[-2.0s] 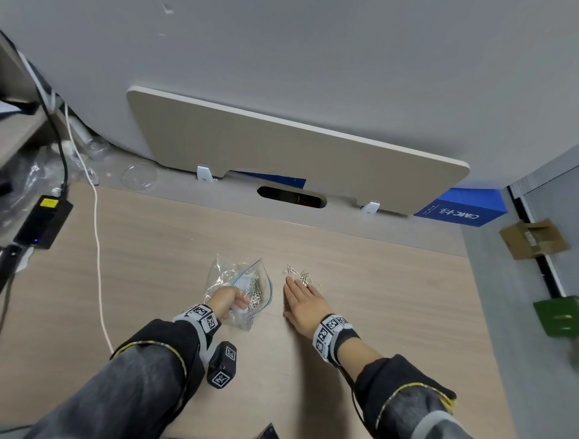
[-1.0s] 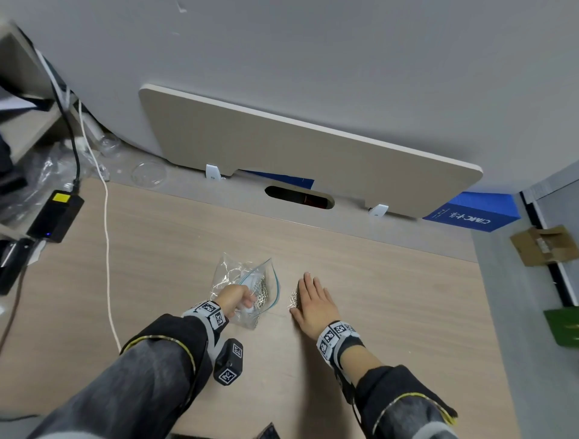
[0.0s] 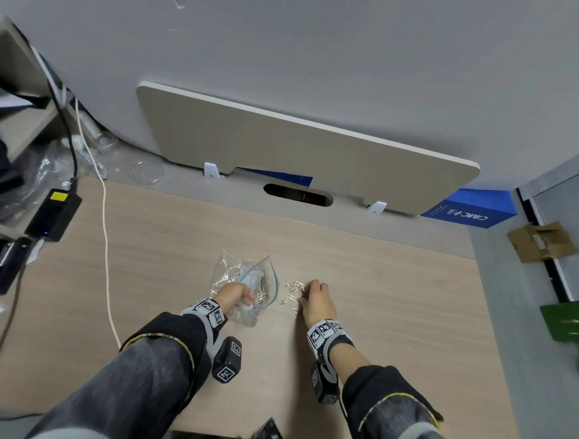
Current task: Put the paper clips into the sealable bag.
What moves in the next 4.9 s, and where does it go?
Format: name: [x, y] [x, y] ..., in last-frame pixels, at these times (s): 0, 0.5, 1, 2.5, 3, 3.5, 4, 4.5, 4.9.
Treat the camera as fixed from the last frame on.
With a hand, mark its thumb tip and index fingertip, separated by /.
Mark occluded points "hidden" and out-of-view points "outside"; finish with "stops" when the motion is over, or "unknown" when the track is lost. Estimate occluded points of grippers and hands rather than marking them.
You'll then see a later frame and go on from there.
bunch of silver paper clips: [295, 294] [297, 300] [271, 281] [291, 297] [297, 302] [293, 303] [297, 306] [266, 283] [298, 306]
left hand: [245, 295]/[255, 301] [247, 296]/[256, 301] [248, 299]/[254, 301] [255, 295]/[253, 301] [255, 290]/[255, 301] [256, 286]/[255, 300] [256, 284]/[255, 299] [257, 283]/[257, 299] [250, 291]/[255, 299]
right hand: [304, 299]/[309, 292] [310, 296]/[315, 296] [263, 275]/[267, 281] [301, 315]/[292, 302] [300, 303]/[309, 285] [305, 311]/[304, 307] [308, 304]/[310, 307] [265, 278]/[268, 280] [289, 262]/[283, 267]

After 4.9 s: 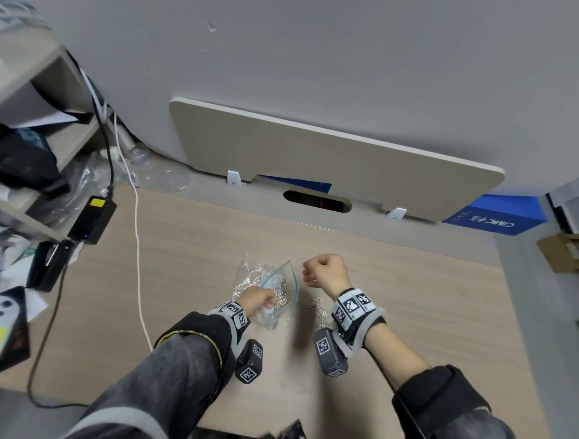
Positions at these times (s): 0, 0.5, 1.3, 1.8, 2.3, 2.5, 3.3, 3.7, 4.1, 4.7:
bunch of silver paper clips: [315, 312] [315, 312] [317, 308] [315, 307] [310, 305] [309, 301] [305, 286] [312, 306] [322, 307] [314, 303]
right hand: [310, 266]/[304, 271] [291, 318]/[283, 322] [330, 323]/[316, 326] [324, 314]/[330, 303] [309, 317]/[322, 297] [317, 309]/[316, 298] [309, 290]/[307, 290] [316, 281]/[313, 284] [318, 326]/[337, 311] [315, 313]/[333, 301]

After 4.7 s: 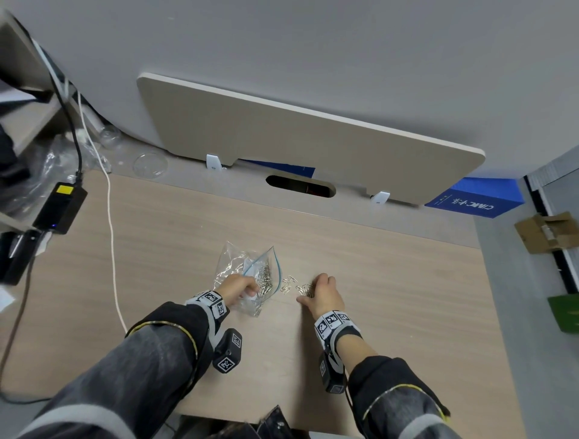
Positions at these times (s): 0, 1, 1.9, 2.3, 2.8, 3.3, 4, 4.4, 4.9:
bunch of silver paper clips: [298, 288] [297, 286] [302, 297] [287, 283] [284, 285] [298, 290] [304, 304] [294, 292] [283, 278]
right hand: [298, 298]/[317, 286] [309, 288]/[311, 291] [288, 243]/[288, 256] [289, 291]/[298, 273] [290, 286]/[286, 283] [303, 287]/[300, 288] [288, 250]/[285, 253] [280, 289]/[283, 272] [283, 281]/[287, 281]

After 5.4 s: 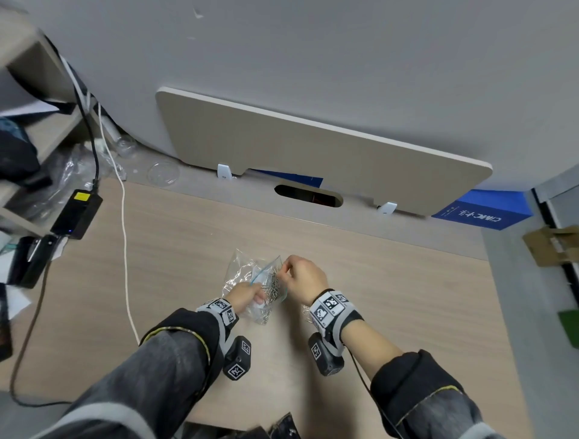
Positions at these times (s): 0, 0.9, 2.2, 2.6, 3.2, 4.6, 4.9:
bunch of silver paper clips: [280, 272] [311, 307] [306, 306] [286, 280] [300, 307] [304, 285] [275, 283]
right hand: [280, 271]/[284, 273] [304, 322]/[321, 307] [311, 312]/[317, 314] [287, 282]/[288, 282] [306, 300]/[310, 299] [304, 288]/[309, 293] [276, 281]/[278, 284]

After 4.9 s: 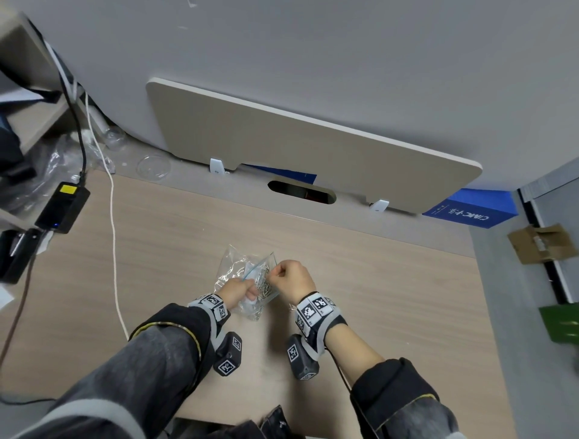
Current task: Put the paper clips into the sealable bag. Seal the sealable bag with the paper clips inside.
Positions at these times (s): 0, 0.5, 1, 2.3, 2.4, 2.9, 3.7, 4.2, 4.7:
clear zip bag with blue seal: [247, 281] [248, 280] [248, 281] [249, 281] [249, 281] [249, 281] [247, 282] [257, 287] [283, 246]
bunch of silver paper clips: [268, 280] [292, 306] [292, 305] [266, 284] [267, 285] [266, 284] [261, 292] [262, 294] [279, 256]
left hand: [252, 281]/[258, 294] [252, 279]/[258, 294] [252, 281]/[258, 296] [252, 280]/[258, 295] [252, 280]/[258, 294] [252, 280]/[258, 294] [254, 285]/[259, 295] [245, 295]/[250, 294] [263, 241]/[267, 250]
right hand: [269, 277]/[270, 280] [301, 315]/[309, 314] [303, 303]/[307, 302] [281, 299]/[285, 298] [282, 297]/[284, 295] [283, 298]/[286, 291] [265, 280]/[269, 283] [288, 286]/[286, 288] [308, 225]/[302, 225]

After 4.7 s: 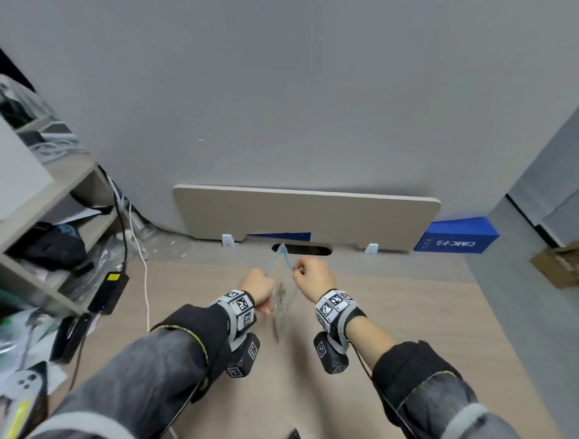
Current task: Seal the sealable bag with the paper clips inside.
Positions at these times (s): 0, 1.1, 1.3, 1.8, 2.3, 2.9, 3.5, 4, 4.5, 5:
clear zip bag with blue seal: [282, 290] [298, 305] [295, 307] [303, 312] [309, 320] [302, 333] [302, 329] [309, 322] [318, 316] [321, 318]
bunch of silver paper clips: [280, 299] [288, 323] [288, 325] [306, 328] [310, 332] [298, 351] [298, 349] [307, 344] [318, 337] [320, 338]
left hand: [265, 288]/[269, 295] [285, 274]/[282, 282] [278, 280]/[278, 286] [314, 291]/[307, 293] [316, 297]/[314, 301] [315, 305]/[311, 306] [301, 303]/[298, 306] [289, 297]/[285, 302] [291, 292]/[289, 286] [290, 293]/[290, 298]
right hand: [299, 269]/[295, 270] [335, 300]/[336, 298] [325, 303]/[328, 303] [316, 288]/[319, 288] [320, 296]/[325, 301] [321, 303]/[322, 303] [321, 302]/[329, 302] [335, 296]/[341, 301] [346, 294]/[349, 297] [347, 295]/[351, 294]

